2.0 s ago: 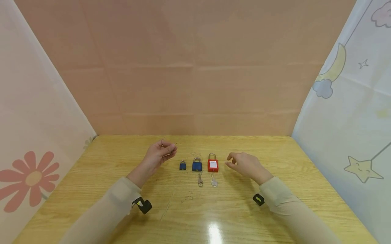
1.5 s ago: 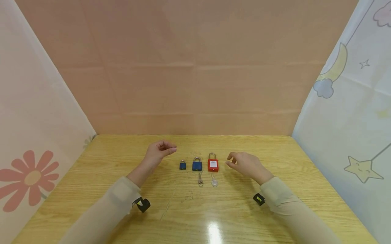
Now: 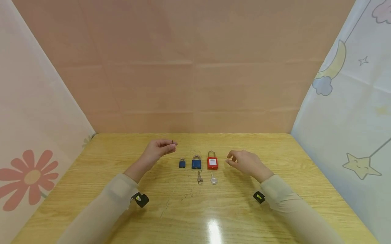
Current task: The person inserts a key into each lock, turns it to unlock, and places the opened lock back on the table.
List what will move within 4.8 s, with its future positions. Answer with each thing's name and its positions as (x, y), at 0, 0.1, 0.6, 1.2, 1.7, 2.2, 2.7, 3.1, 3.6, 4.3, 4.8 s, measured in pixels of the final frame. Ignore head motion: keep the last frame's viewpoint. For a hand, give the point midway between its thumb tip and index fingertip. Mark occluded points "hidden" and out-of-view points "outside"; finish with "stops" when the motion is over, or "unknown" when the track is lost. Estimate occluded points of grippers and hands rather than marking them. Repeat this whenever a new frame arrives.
small blue padlock: (182, 164) (182, 164) (182, 164) (182, 164) (182, 164) (182, 164) (182, 164) hidden hidden (179, 156) (195, 144)
small silver keys on a ring: (174, 143) (173, 144) (171, 146) (169, 145) (168, 146) (168, 148) (170, 148) (171, 148) (168, 148) (167, 147) (170, 147)
right hand: (231, 162) (231, 162) (231, 162) (231, 162) (229, 162) (207, 157) (185, 161) (180, 162) (179, 162) (180, 159) (197, 142)

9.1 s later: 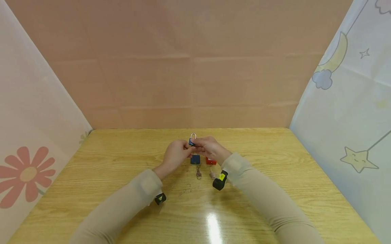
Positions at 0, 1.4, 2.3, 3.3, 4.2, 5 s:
small blue padlock: (192, 142) (191, 146) (189, 148) (188, 150) (192, 149) (179, 146)
small silver keys on a ring: hidden (193, 152) (190, 156) (189, 156) (193, 157) (179, 153)
left hand: (196, 152) (190, 137) (193, 141) (194, 142) (169, 142) (162, 151)
right hand: (193, 141) (193, 145) (190, 151) (190, 150) (194, 150) (179, 148)

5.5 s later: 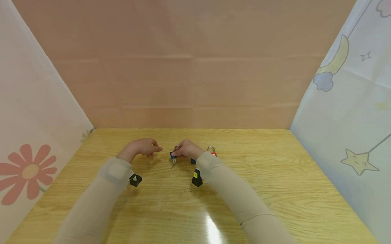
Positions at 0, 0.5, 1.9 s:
right hand: (176, 155) (177, 158) (231, 145)

